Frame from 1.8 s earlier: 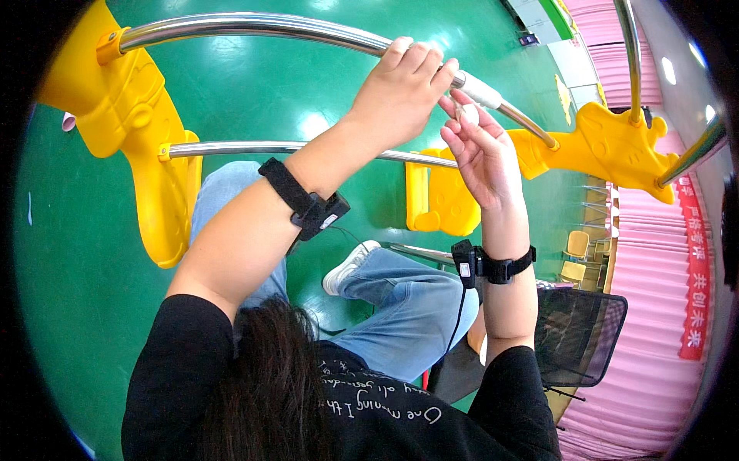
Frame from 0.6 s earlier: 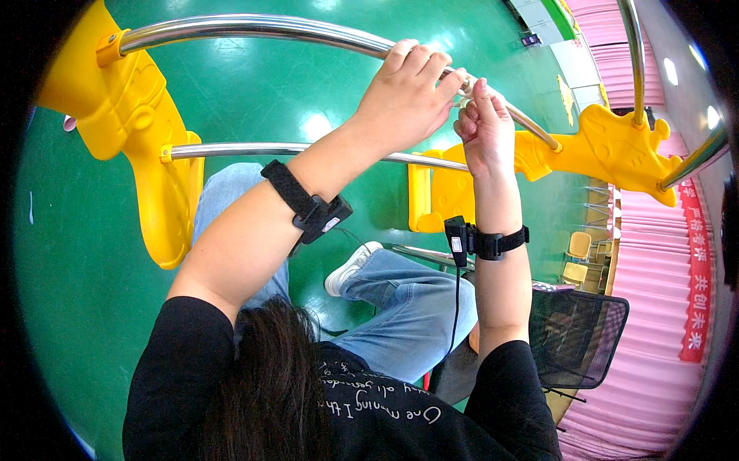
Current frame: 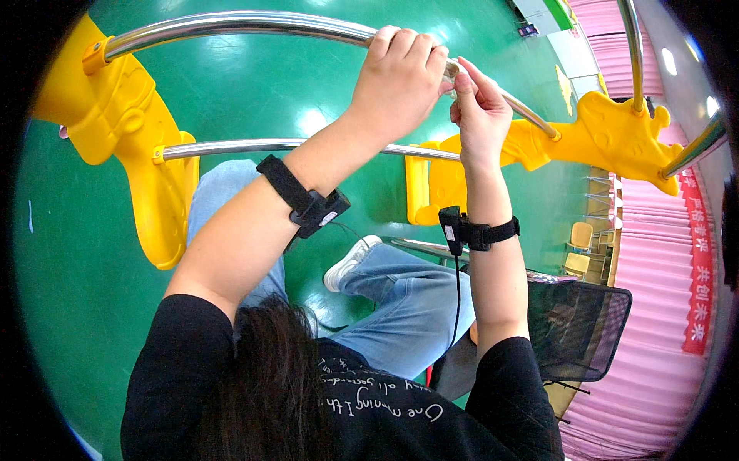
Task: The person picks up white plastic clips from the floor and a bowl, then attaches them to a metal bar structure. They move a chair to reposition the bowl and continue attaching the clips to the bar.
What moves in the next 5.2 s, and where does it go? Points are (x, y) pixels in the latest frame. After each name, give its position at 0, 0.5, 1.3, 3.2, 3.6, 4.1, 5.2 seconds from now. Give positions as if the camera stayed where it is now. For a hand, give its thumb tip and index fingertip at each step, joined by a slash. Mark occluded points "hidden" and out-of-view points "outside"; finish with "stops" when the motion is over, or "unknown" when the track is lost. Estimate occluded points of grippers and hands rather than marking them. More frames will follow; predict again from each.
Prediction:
pale pink plastic bowl: (473, 332) (473, 332) (473, 332) (473, 332) (473, 332) (473, 332) (549, 339)
left hand: (441, 81)/(442, 52) (443, 78)/(443, 52) (437, 78)/(454, 59) (364, 42)/(400, 19) (365, 45)/(405, 22) stops
right hand: (457, 75)/(459, 61) (455, 70)/(468, 55) (492, 135)/(491, 114) (485, 324)/(492, 319) (487, 325)/(495, 323) (489, 328)/(494, 324) (491, 341)/(501, 355)

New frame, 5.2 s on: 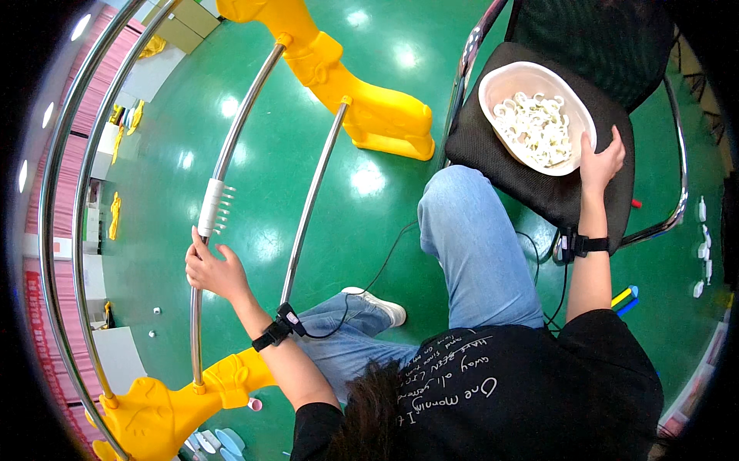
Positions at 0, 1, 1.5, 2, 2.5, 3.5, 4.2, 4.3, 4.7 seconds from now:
pale pink plastic bowl: (537, 119) (437, 205) (324, 341) (337, 325) (337, 326) (332, 335) stops
white plastic hook clip: hidden hidden hidden hidden hidden (342, 304) (206, 204) (208, 207) (213, 203)
left hand: (214, 247)/(192, 227) (240, 262)/(221, 248) (274, 343)/(270, 325) (286, 325)/(276, 308) (291, 324)/(273, 306) (292, 330)/(276, 316) stops
right hand: (587, 133)/(612, 127) (508, 167)/(495, 142) (341, 257)/(327, 249) (345, 249)/(329, 230) (372, 303)/(352, 299) (345, 300)/(339, 299) (201, 205)/(200, 200) (202, 209)/(200, 201) (207, 212)/(205, 198)

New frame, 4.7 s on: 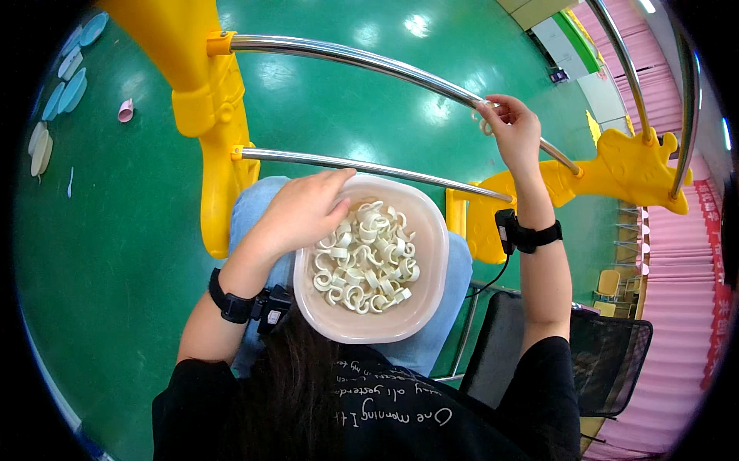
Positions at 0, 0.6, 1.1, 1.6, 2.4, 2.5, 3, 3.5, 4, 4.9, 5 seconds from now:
white plastic hook clip: (486, 113) (476, 114) (453, 131) (468, 123) (491, 111) (484, 108) (482, 107) (476, 110) hidden hidden hidden
left hand: (346, 203)/(350, 172) (345, 204)/(350, 173) (349, 200)/(353, 170) (354, 196)/(358, 192) (336, 170)/(344, 160) (336, 169)/(344, 162) (330, 168)/(341, 162) stops
right hand: (481, 105)/(487, 100) (478, 103)/(485, 109) (456, 122)/(455, 124) (366, 194)/(368, 186) (488, 116)/(496, 96) (485, 113)/(491, 93) (483, 114)/(487, 97) (484, 98)/(481, 103) (481, 93)/(481, 102) (479, 92)/(476, 95) (477, 91)/(475, 95)

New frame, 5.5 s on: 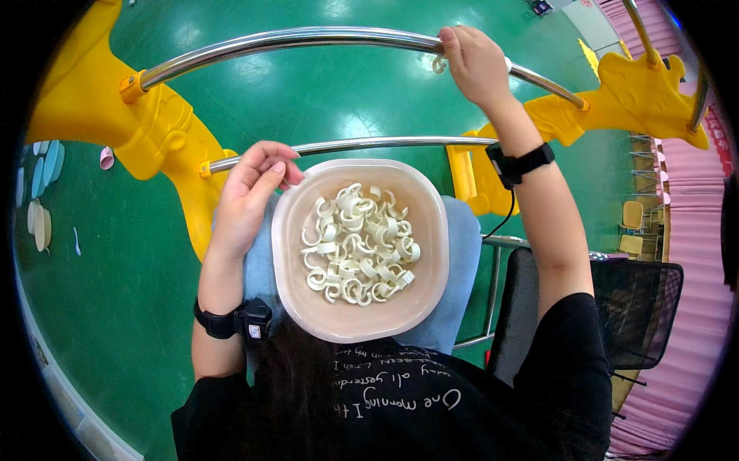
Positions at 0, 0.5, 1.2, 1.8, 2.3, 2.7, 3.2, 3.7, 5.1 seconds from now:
white plastic hook clip: hidden hidden hidden (414, 219) (452, 74) (438, 58) (438, 53) stops
right hand: (440, 34)/(448, 48) (441, 31)/(439, 43) (395, 221)/(384, 206) (410, 237)/(397, 216) (457, 53)/(459, 55) (435, 31)/(443, 29) (418, 29)/(431, 29) (422, 52)/(432, 28) (391, 206)/(383, 199)

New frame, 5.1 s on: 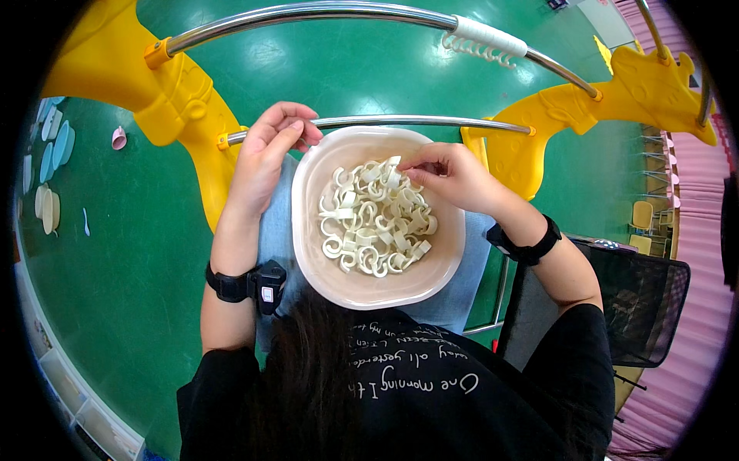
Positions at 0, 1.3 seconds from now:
white plastic hook clip: (398, 171) (378, 176)
left hand: (299, 121)/(315, 114) (349, 186)/(363, 157)
right hand: (410, 177)/(401, 170) (393, 171)/(373, 155)

